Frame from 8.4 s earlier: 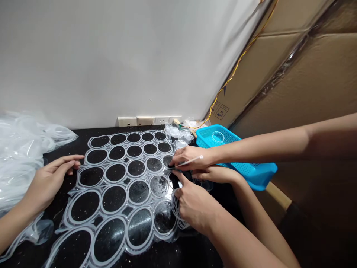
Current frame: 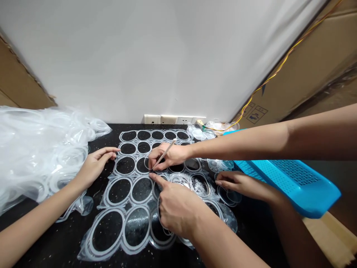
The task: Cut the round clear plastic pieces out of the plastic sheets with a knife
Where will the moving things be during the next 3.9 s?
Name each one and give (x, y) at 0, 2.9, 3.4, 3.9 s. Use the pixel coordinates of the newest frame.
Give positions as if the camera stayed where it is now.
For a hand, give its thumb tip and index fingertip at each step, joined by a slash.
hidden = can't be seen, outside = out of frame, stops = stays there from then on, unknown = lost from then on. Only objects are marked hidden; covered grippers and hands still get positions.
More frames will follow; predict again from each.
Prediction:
left hand: (115, 147)/(117, 150) (99, 181)/(103, 169) (97, 217)/(103, 191) (81, 243)/(92, 195)

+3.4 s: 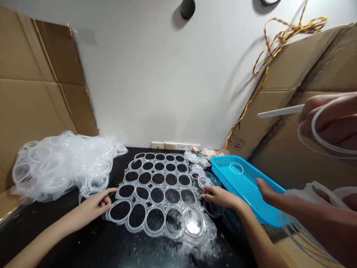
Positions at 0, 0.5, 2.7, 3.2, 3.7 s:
left hand: (114, 204)/(118, 192) (103, 219)/(111, 193) (123, 180)/(124, 184) (124, 176)/(123, 181) (124, 174)/(127, 176)

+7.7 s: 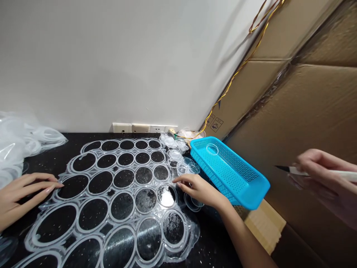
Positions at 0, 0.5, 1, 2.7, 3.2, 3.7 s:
white craft knife: (326, 173) (326, 173) (170, 199) (201, 172) (192, 172) (162, 213)
right hand: (178, 184)/(172, 185) (208, 222)/(189, 212) (177, 202)/(168, 193) (180, 169)/(174, 171) (176, 172)/(171, 174) (131, 229)/(125, 239)

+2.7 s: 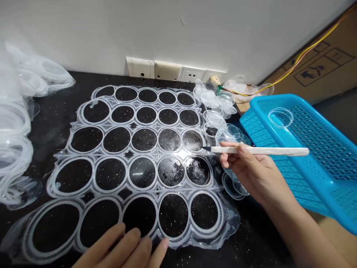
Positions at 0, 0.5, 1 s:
white craft knife: (257, 150) (240, 147) (193, 196)
right hand: (238, 144)/(220, 144) (227, 148)/(212, 148) (149, 223)/(142, 227)

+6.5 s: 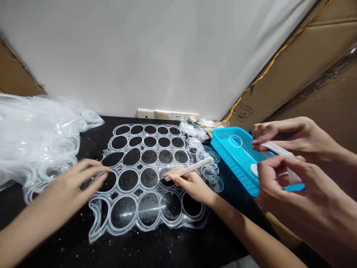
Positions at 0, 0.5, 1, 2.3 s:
white craft knife: (187, 169) (183, 164) (182, 166) (179, 180)
left hand: (105, 177)/(110, 171) (140, 201)/(148, 191) (157, 204)/(153, 196) (151, 208)/(150, 195)
right hand: (169, 175)/(162, 178) (169, 169)/(159, 173) (165, 174)/(159, 175) (157, 186)/(150, 185)

